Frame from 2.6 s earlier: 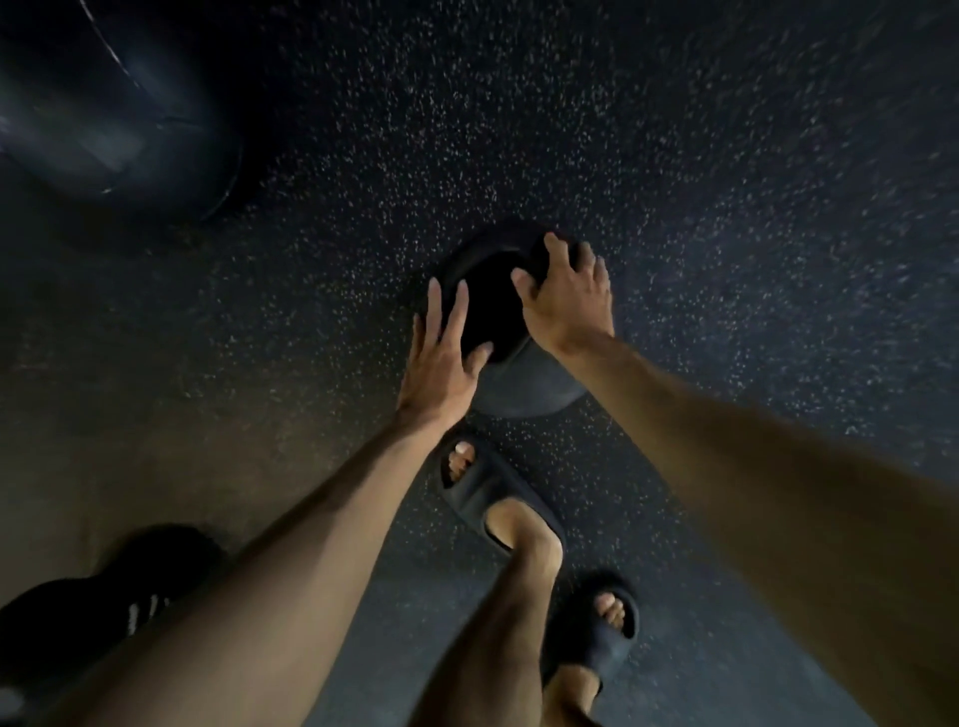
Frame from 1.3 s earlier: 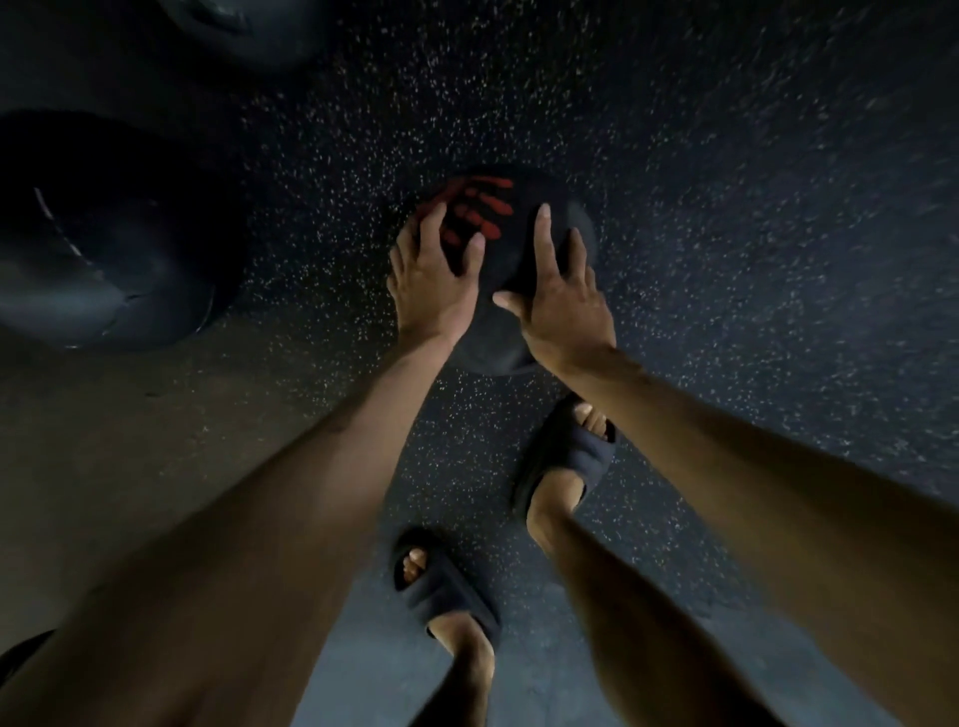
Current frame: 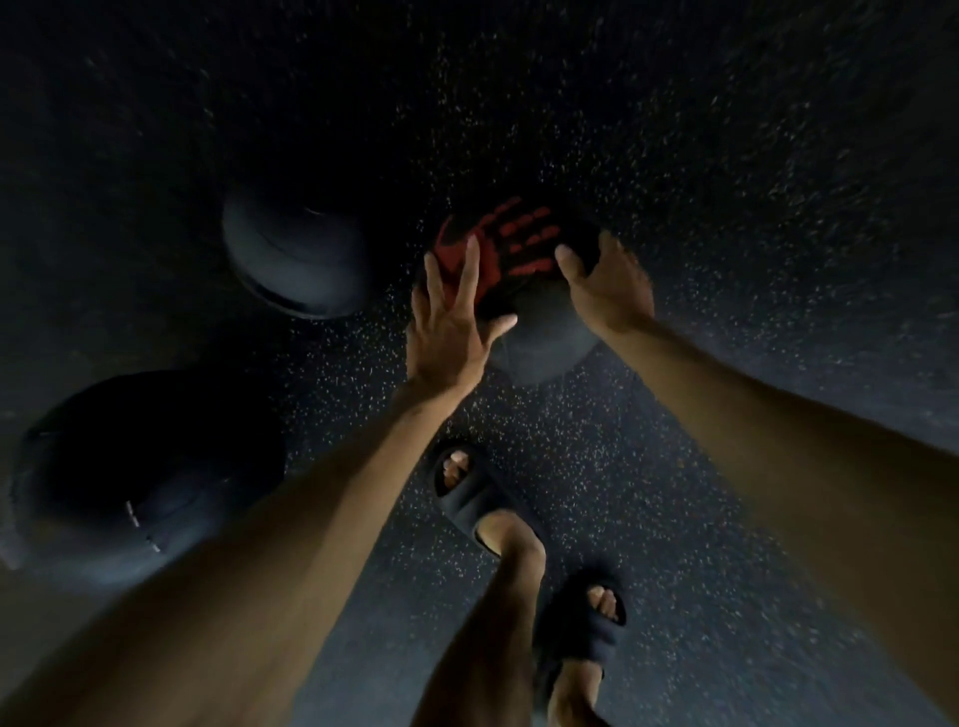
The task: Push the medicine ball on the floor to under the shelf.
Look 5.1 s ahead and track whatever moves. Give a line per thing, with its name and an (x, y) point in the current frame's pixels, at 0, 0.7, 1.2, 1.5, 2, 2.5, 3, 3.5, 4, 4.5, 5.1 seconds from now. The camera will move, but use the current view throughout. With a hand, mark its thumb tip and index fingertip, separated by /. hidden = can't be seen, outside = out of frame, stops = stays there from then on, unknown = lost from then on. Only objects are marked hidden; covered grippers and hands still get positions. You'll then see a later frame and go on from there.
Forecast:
black medicine ball with red handprint: (517, 285) (480, 165) (448, 44) outside outside outside outside outside outside outside outside
left hand: (515, 308)/(467, 238) (508, 215)/(428, 176) outside outside outside outside outside outside outside outside outside
right hand: (556, 251)/(598, 235) (488, 128)/(528, 74) (477, 44)/outside outside outside outside outside outside outside outside outside

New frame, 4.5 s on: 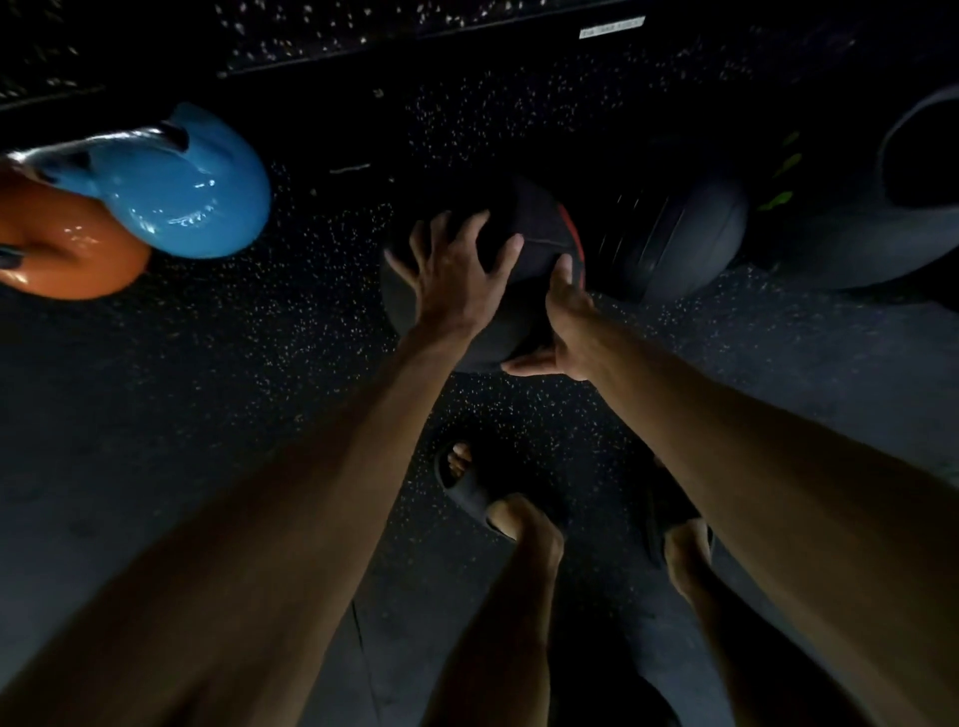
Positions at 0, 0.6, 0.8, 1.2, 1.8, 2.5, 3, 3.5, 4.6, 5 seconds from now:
black medicine ball with red handprint: (484, 273) (463, 261) (457, 255) (447, 252) (488, 244) (468, 253) (481, 259) stops
left hand: (515, 240)/(482, 208) (434, 218)/(362, 208) (419, 215)/(353, 202) (399, 203)/(356, 181) (526, 198)/(490, 133) (466, 239)/(399, 185) (429, 635)/(397, 588) outside outside outside
right hand: (560, 255)/(554, 295) (508, 243)/(525, 254) (534, 225)/(519, 269) (527, 225)/(524, 260) (546, 300)/(500, 319) (506, 237)/(535, 220) (516, 587)/(522, 512) outside outside outside

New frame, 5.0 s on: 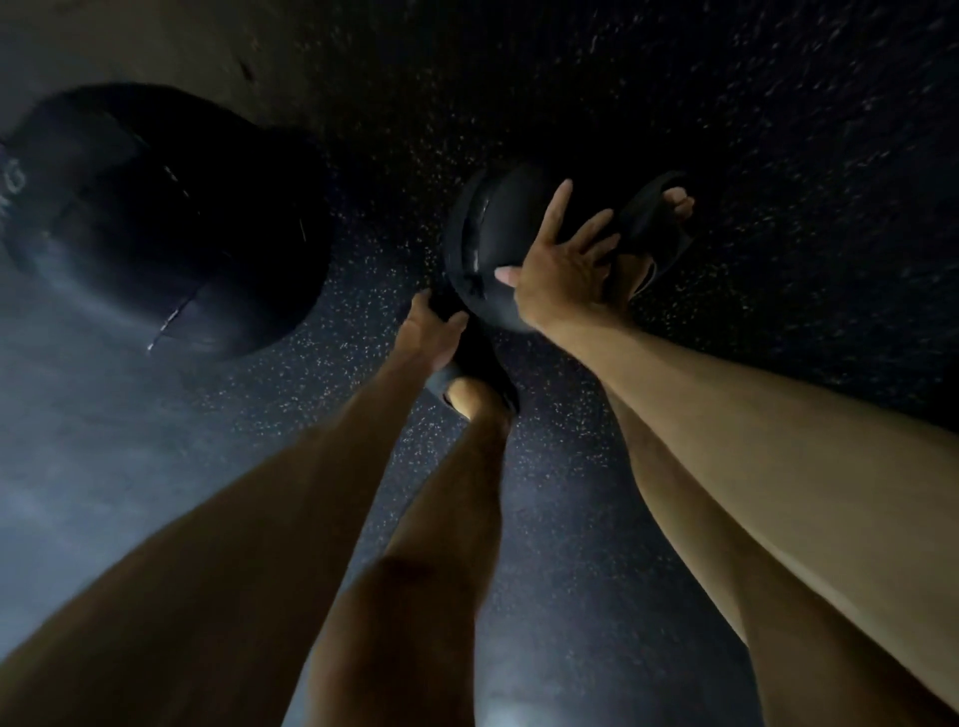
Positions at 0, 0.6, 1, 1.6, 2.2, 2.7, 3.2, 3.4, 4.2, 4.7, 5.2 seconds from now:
small black 6 kg medicine ball: (521, 247) (567, 183) (614, 106) outside outside outside outside outside outside outside outside
left hand: (463, 315)/(434, 299) (590, 188)/(512, 105) outside outside outside outside outside outside outside outside outside
right hand: (497, 269)/(573, 187) (624, 122)/(653, 91) (641, 120)/(742, 41) outside outside outside outside outside outside outside outside

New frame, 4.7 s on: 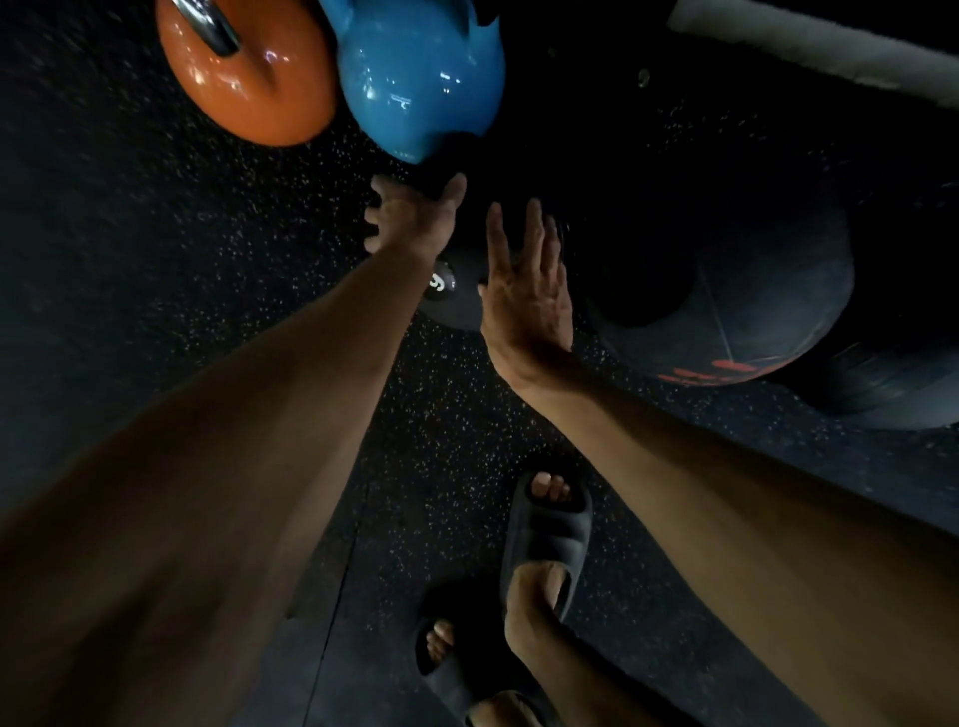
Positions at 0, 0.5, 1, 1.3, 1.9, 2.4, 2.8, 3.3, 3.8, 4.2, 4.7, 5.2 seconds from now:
small black 6 kg medicine ball: (472, 247) (491, 234) (488, 275) stops
left hand: (465, 168)/(394, 179) (485, 232)/(450, 170) (198, 574)/(238, 513) unknown
right hand: (492, 285)/(509, 199) (529, 254)/(546, 169) (469, 496)/(503, 449) unknown

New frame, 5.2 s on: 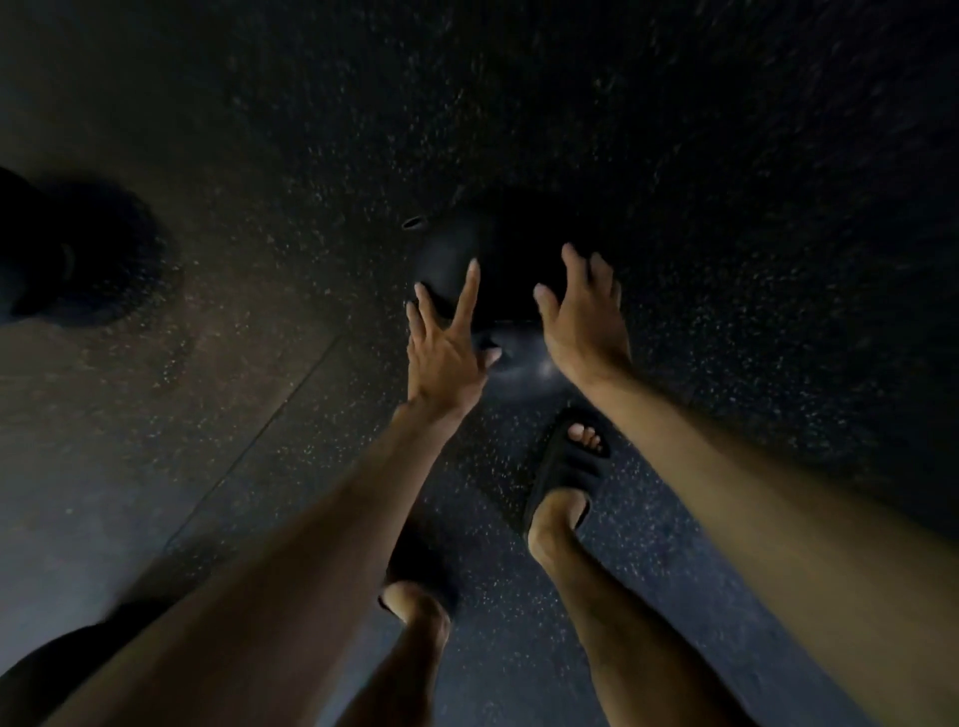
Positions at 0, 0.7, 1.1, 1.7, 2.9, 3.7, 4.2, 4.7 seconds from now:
large stitched black 2 kg medicine ball: (506, 297) (517, 139) (512, 22) outside outside outside outside outside
left hand: (507, 337)/(470, 258) (500, 185)/(463, 85) outside outside outside outside outside outside
right hand: (539, 292)/(572, 245) (534, 88)/(566, 31) (527, 87)/outside outside outside outside outside outside

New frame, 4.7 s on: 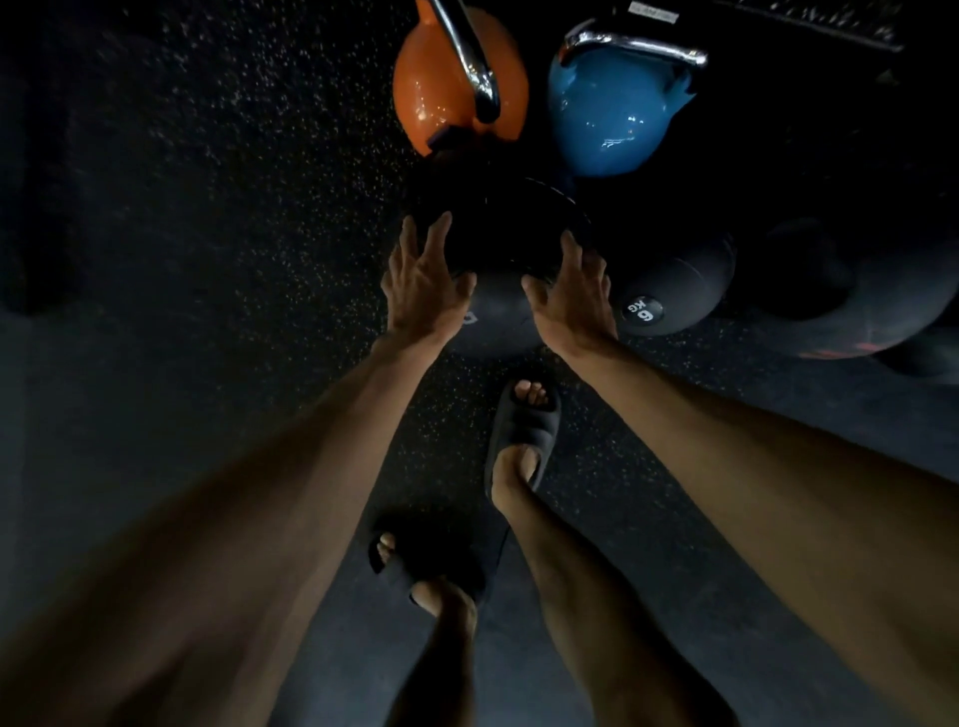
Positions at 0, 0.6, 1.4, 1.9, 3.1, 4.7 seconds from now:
large stitched black 2 kg medicine ball: (491, 258) (352, 590) hidden hidden hidden hidden
left hand: (471, 272)/(442, 212) outside outside outside outside unknown
right hand: (528, 275)/(568, 229) outside/(328, 721) outside outside outside outside

